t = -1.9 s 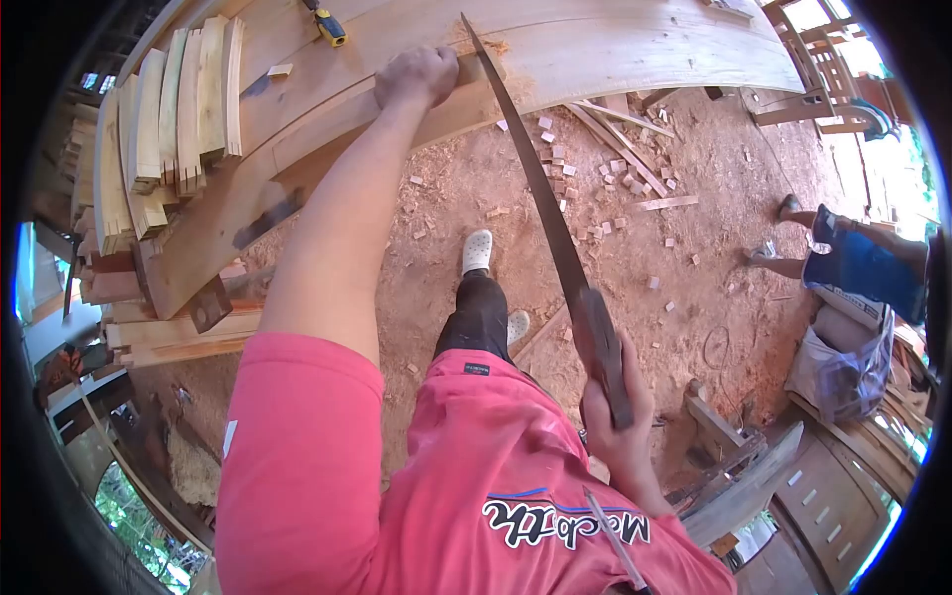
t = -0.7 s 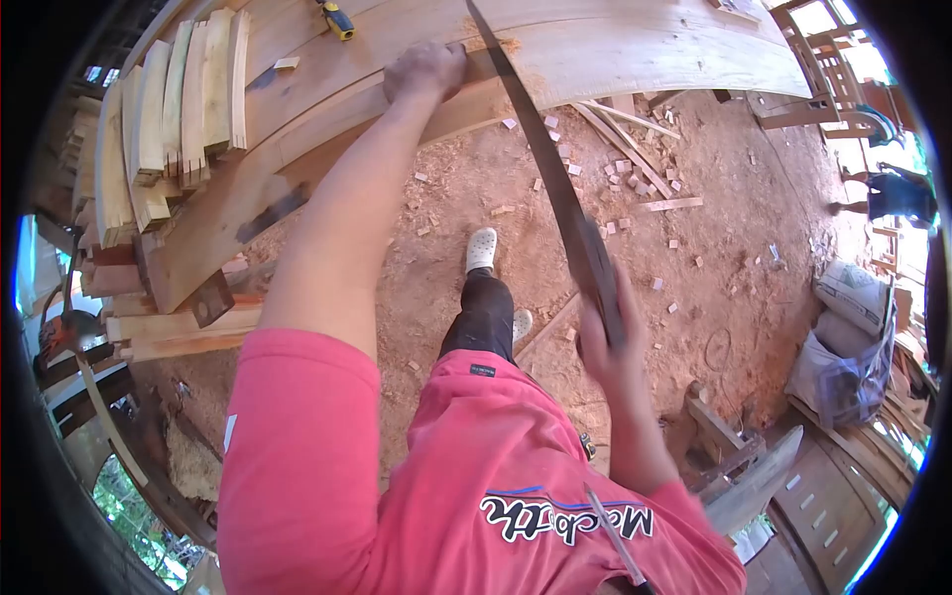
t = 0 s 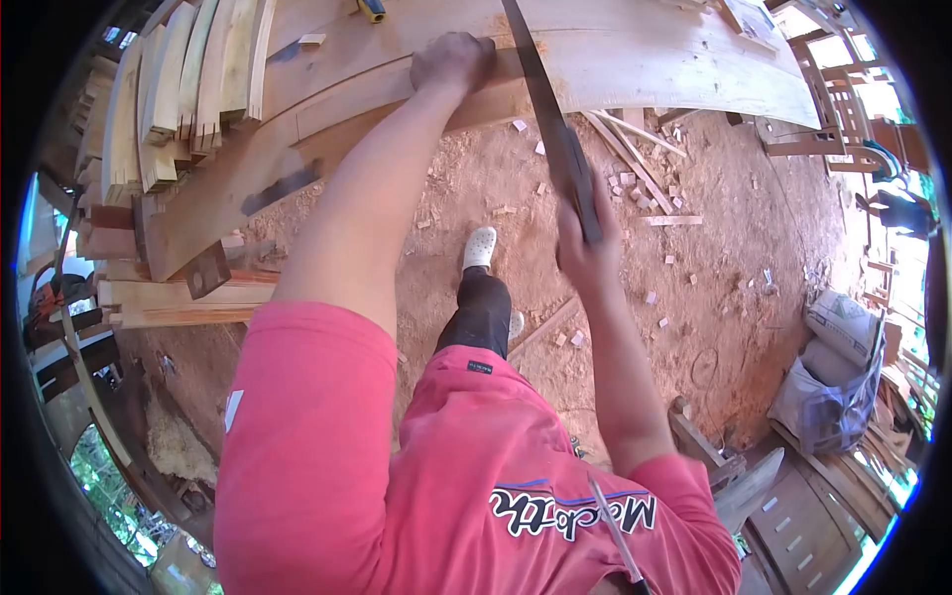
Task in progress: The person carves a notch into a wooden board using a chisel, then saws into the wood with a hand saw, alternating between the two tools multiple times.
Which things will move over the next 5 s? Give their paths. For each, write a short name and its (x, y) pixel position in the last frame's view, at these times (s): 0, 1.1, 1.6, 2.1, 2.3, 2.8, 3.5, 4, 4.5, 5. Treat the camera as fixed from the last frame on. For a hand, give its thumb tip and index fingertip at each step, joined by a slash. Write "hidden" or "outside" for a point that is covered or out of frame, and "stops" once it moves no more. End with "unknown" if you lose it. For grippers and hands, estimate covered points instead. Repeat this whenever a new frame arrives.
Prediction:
hand saw: (544, 101) (546, 79) (555, 131) (585, 241) (534, 61) (564, 139) (540, 78) (553, 113) (587, 264) (605, 228)
left hand: (479, 41)/(463, 50) (473, 47)/(465, 52) (482, 40)/(470, 50) (476, 43)/(464, 50) (474, 43)/(463, 49) (475, 42)/(465, 49) (474, 41)/(463, 50) (474, 40)/(454, 50) (465, 39)/(439, 51) (461, 40)/(439, 51)
right hand: (572, 226)/(594, 186) (560, 185)/(586, 139) (573, 261)/(600, 210) (600, 380)/(628, 330) (560, 171)/(580, 126) (595, 262)/(620, 210) (560, 180)/(583, 135) (571, 257)/(597, 209) (571, 402)/(597, 362) (577, 386)/(607, 338)

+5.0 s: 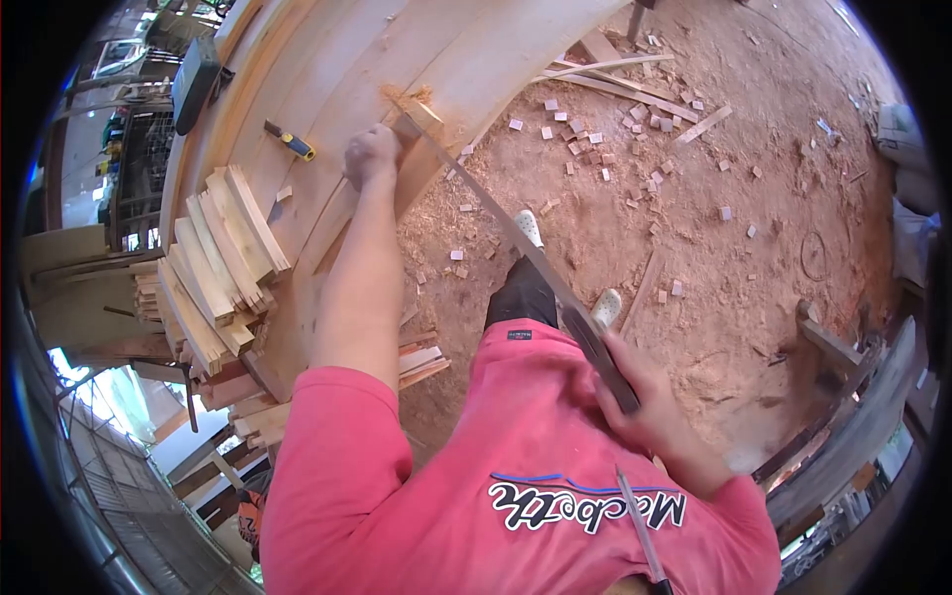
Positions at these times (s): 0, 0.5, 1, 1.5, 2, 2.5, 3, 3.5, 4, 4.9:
hand saw: (518, 238) (517, 231) (533, 239) (539, 87) (494, 8) (498, 1) stops
chisel with yellow and black handle: (287, 138) (287, 138) (287, 138) (287, 138) (296, 135) (384, 98) (464, 102) (477, 114) (520, 135) (489, 168)
curved wooden board: (354, 181) (361, 187) (361, 187) (369, 197) (369, 197) (369, 197) (378, 198) (380, 193) (361, 194) (367, 197)
left hand: (371, 130)/(369, 144) (378, 127)/(380, 140) (377, 127)/(382, 138) (386, 124)/(391, 134) (309, 131)/(305, 142) (414, 130)/(411, 133) (367, 145)/(375, 163) (370, 143)/(376, 159) (456, 184)/(438, 160) (378, 149)/(374, 170)
right hand: (595, 375)/(598, 322) (580, 356)/(583, 300) (590, 361)/(597, 309) (596, 272)/(614, 205) (562, 31)/(545, 44) (428, 107)/(434, 99) (453, 146)/(458, 117) (491, 156)/(504, 139) (518, 188)/(529, 157) (520, 205)/(515, 173)

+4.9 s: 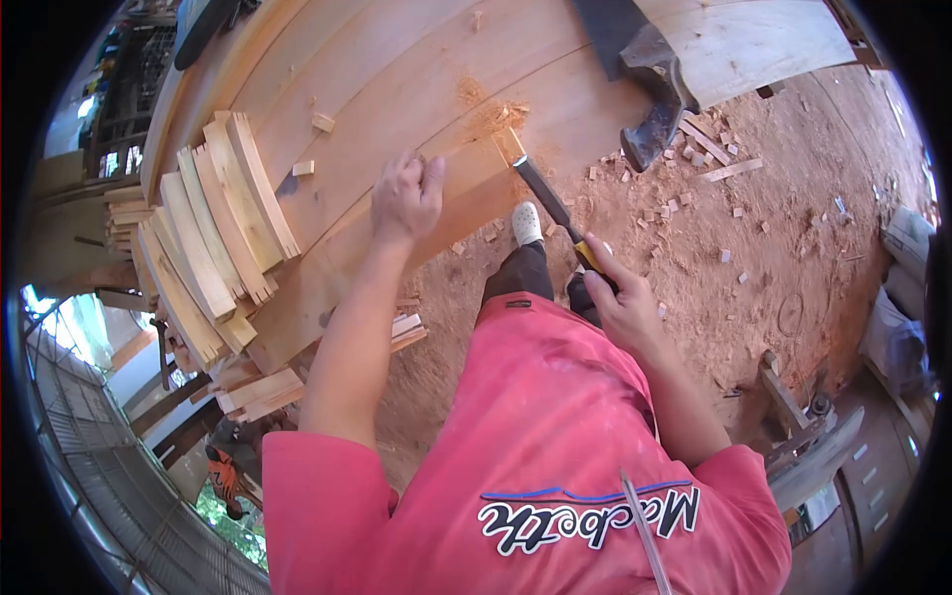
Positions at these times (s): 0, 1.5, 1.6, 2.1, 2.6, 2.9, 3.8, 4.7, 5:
chisel with yellow and black handle: (570, 231) (544, 210) (555, 228) (552, 226) (541, 155) (637, 263) (610, 249) (580, 242) (553, 228)
curved wooden board: (409, 201) (414, 201) (415, 200) (414, 197) (413, 202) (416, 207) (419, 226) (409, 208) (411, 203)
left hand: (441, 160)/(426, 176) (435, 156)/(426, 170) (435, 157)/(425, 173) (437, 157)/(426, 176) (445, 162)/(427, 172) (464, 202)/(428, 193) (443, 232)/(417, 213) (434, 214)/(408, 210) (443, 213)/(417, 204)
right hand: (590, 277)/(590, 238) (562, 244)/(564, 204) (571, 263)/(573, 222) (563, 251)/(568, 213) (552, 212)/(561, 178) (627, 303)/(638, 283) (599, 298)/(617, 271) (576, 293)/(593, 261) (552, 275)/(576, 238)

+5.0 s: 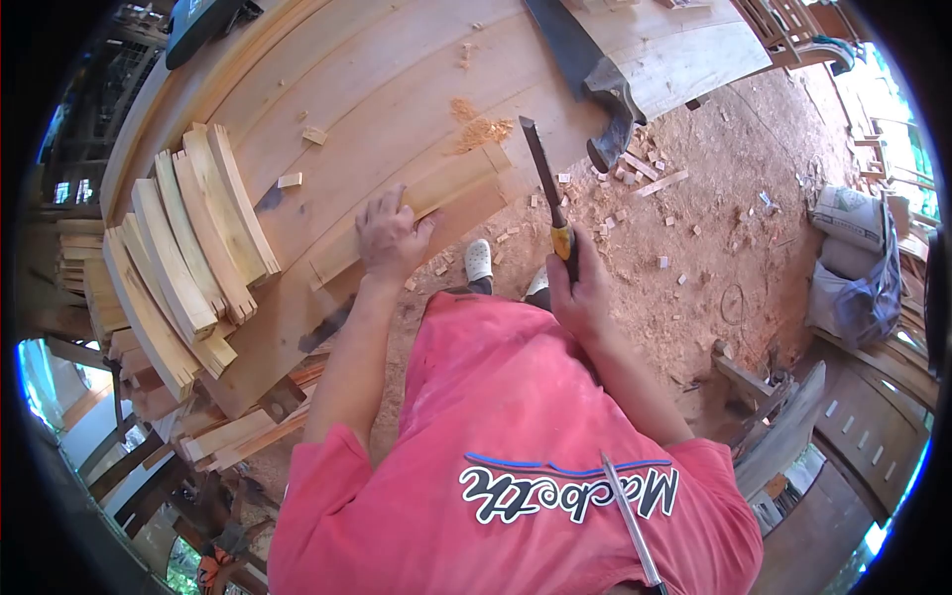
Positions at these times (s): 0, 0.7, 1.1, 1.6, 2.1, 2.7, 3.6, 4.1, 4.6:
chisel with yellow and black handle: (555, 211) (544, 227) (540, 231) (539, 232) (543, 221) (542, 228) (638, 213) (542, 225) (536, 231)
curved wooden board: (409, 208) (403, 208) (403, 202) (399, 207) (403, 202) (408, 210) (425, 192) stops
left hand: (436, 219)/(408, 214) (449, 160)/(419, 178) (450, 160)/(419, 175) (446, 159)/(419, 178) (442, 159)/(420, 173) (450, 171)/(439, 174) (540, 122)/(520, 121) (598, 259)/(569, 251) (598, 265)/(564, 261)
right hand: (550, 256)/(567, 223) (556, 266)/(555, 242) (552, 267)/(545, 246) (553, 259)/(538, 256) (561, 241)/(539, 229) (559, 264)/(557, 240) (623, 251)/(631, 227) (565, 281)/(562, 279) (568, 287)/(575, 285)

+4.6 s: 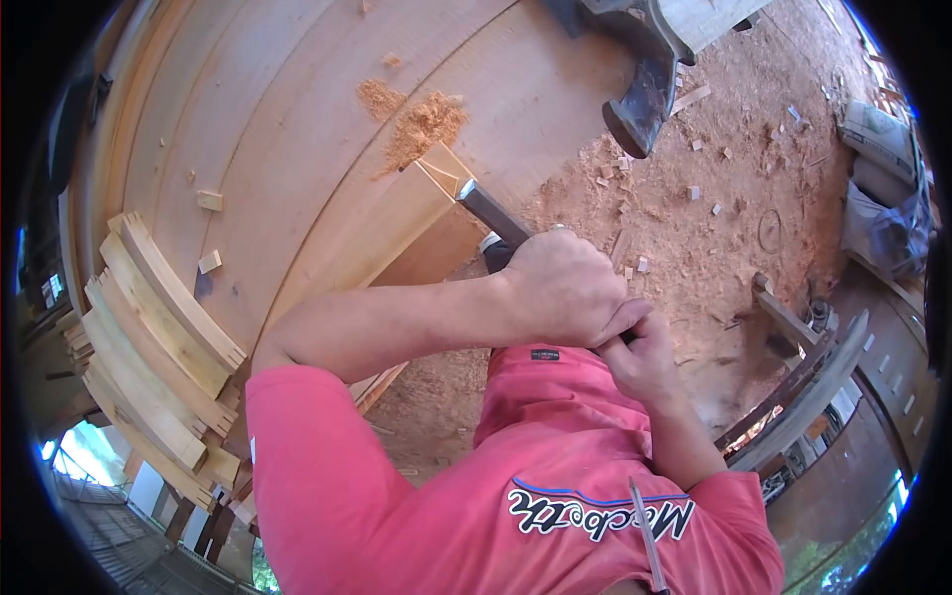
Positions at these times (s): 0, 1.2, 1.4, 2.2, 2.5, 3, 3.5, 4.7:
chisel with yellow and black handle: (538, 256) (532, 240) (535, 251) (527, 249) (514, 226) (534, 251) (532, 248) (536, 243)
left hand: (636, 311)/(585, 301) (595, 294)/(575, 288) (620, 304)/(590, 293) (622, 279)/(576, 285) (620, 255)/(576, 258) (633, 290)/(583, 284) (626, 300)/(587, 298) (626, 304)/(593, 298)
right hand: (593, 330)/(603, 331) (623, 302)/(618, 279) (606, 327)/(593, 318) (683, 315)/(664, 294) (632, 273)/(608, 249) (597, 331)/(585, 336) (589, 326)/(574, 316) (585, 327)/(575, 295)

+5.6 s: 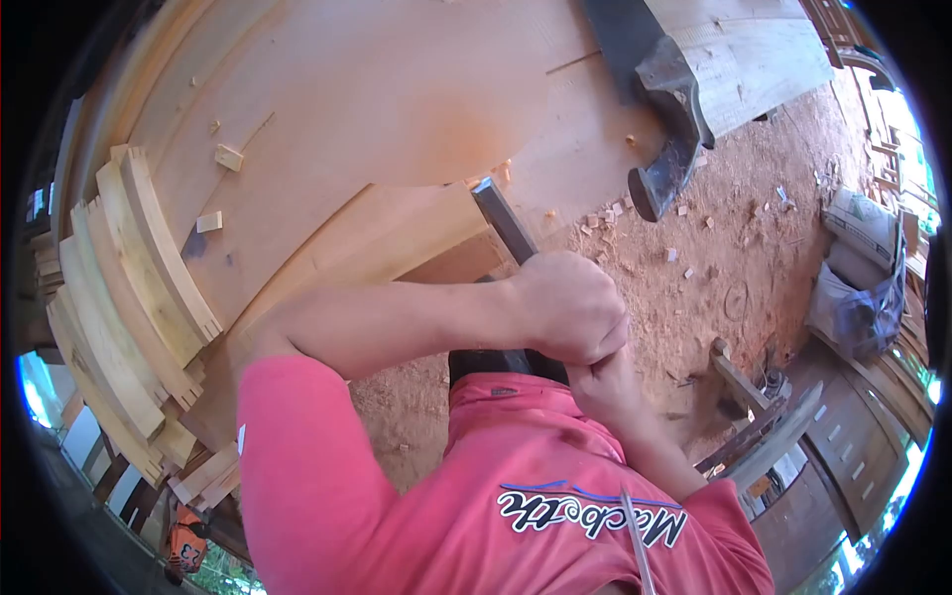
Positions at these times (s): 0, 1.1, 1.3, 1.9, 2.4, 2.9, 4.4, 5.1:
chisel with yellow and black handle: (535, 268) (630, 325) (646, 301) (647, 313) (613, 317) (574, 260) (543, 301) (545, 291)
curved wooden board: (372, 256) (352, 266) (356, 238) (352, 250) (359, 264) (366, 263) (381, 249) (381, 249)
left hand: (619, 326)/(580, 323) (452, 239)/(422, 189) (388, 273)/(364, 219) (295, 304)/(317, 310) (398, 279)/(358, 268) (411, 279)/(371, 269) (622, 354)/(575, 335) (642, 357)/(578, 335)
right hand: (564, 348)/(562, 317) (618, 394)/(636, 354) (644, 379)/(659, 333) (629, 381)/(632, 358) (577, 370)/(591, 331) (565, 328)/(578, 303) (568, 367)/(572, 358) (575, 361)/(580, 354)

